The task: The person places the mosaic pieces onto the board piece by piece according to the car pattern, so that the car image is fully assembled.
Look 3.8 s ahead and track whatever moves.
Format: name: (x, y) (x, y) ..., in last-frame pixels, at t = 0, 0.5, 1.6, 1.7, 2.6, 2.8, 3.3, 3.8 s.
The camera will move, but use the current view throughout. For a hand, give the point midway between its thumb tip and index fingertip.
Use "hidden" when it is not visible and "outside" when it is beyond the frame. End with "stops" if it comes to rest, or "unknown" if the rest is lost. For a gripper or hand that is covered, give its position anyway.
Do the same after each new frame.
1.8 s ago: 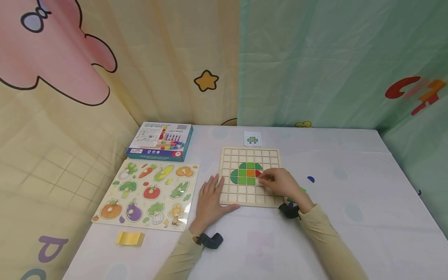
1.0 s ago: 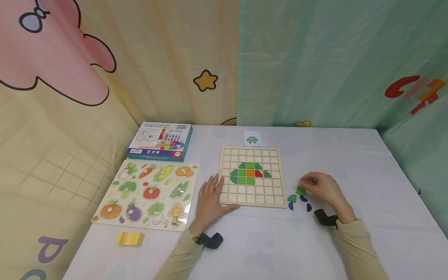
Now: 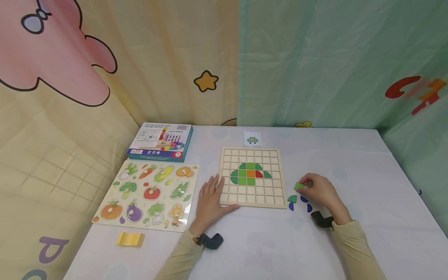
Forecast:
light green square tile: (298, 186) (297, 187) (259, 182) stops
right hand: (299, 188) (298, 188) (260, 184) (260, 183) (260, 182) (263, 182) (287, 180) (294, 197)

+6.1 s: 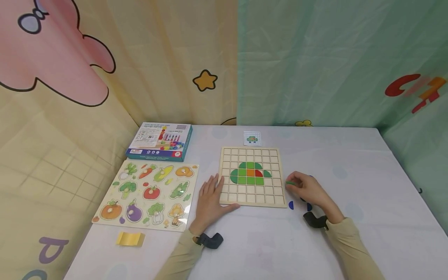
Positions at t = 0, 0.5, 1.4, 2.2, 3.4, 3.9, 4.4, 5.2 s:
dark green quarter-circle tile: (290, 183) (273, 181) (268, 181) stops
blue semicircle tile: (311, 178) (311, 178) (311, 178) (311, 178) (310, 178) (309, 177) (308, 180) (272, 183)
right hand: (286, 185) (273, 183) (270, 180) (270, 183) (315, 177) (312, 180) (311, 183) (272, 186)

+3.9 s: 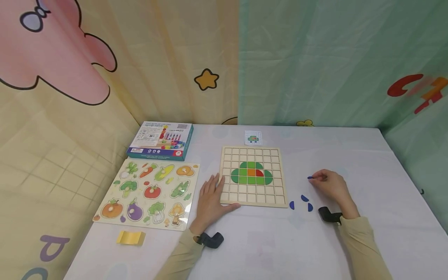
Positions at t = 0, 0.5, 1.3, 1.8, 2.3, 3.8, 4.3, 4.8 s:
blue semicircle tile: (310, 177) (309, 180) (273, 183) (249, 185) (242, 186) stops
right hand: (313, 180) (312, 183) (273, 186) (249, 188) (242, 189) (273, 186) (299, 197) (302, 199)

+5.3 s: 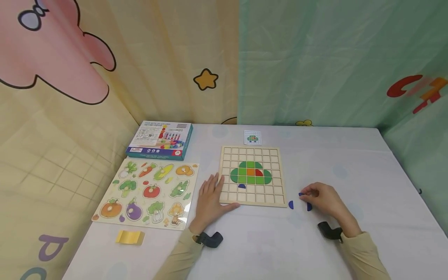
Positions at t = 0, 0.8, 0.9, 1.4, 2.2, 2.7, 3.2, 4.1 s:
blue semicircle tile: (302, 194) (298, 192) (295, 190) (264, 187) (241, 189) stops
right hand: (301, 197) (298, 195) (294, 193) (262, 191) (241, 192) (241, 192) (241, 191) (279, 186)

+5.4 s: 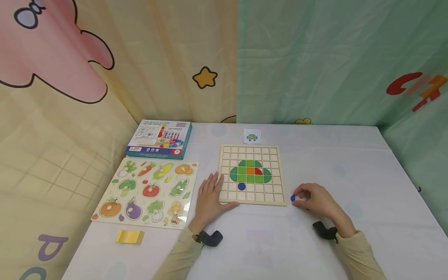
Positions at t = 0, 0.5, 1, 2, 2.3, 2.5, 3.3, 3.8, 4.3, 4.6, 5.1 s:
blue semicircle tile: (293, 198) (294, 198) (295, 198) (294, 200) (294, 201) (294, 200) (295, 201) (290, 194) (269, 187) (261, 186) (259, 185)
right hand: (293, 202) (294, 200) (295, 201) (295, 202) (295, 202) (296, 202) (296, 203) (290, 197) (269, 189) (261, 188) (258, 188)

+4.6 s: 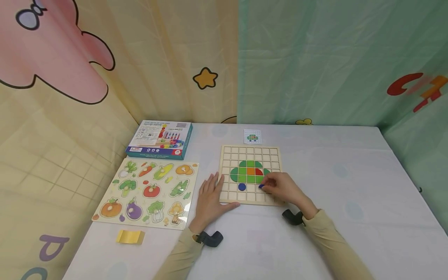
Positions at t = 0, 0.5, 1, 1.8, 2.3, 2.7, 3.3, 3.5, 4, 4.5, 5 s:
blue semicircle tile: (309, 207) (309, 207) (309, 207) (309, 207) (309, 209) (307, 208) (299, 205) (291, 198) (266, 190) (260, 189) (259, 188)
right hand: (262, 189) (259, 189) (259, 189) (299, 199) (308, 213) (307, 212) (299, 209) (290, 202) (268, 195) (261, 192) (259, 192)

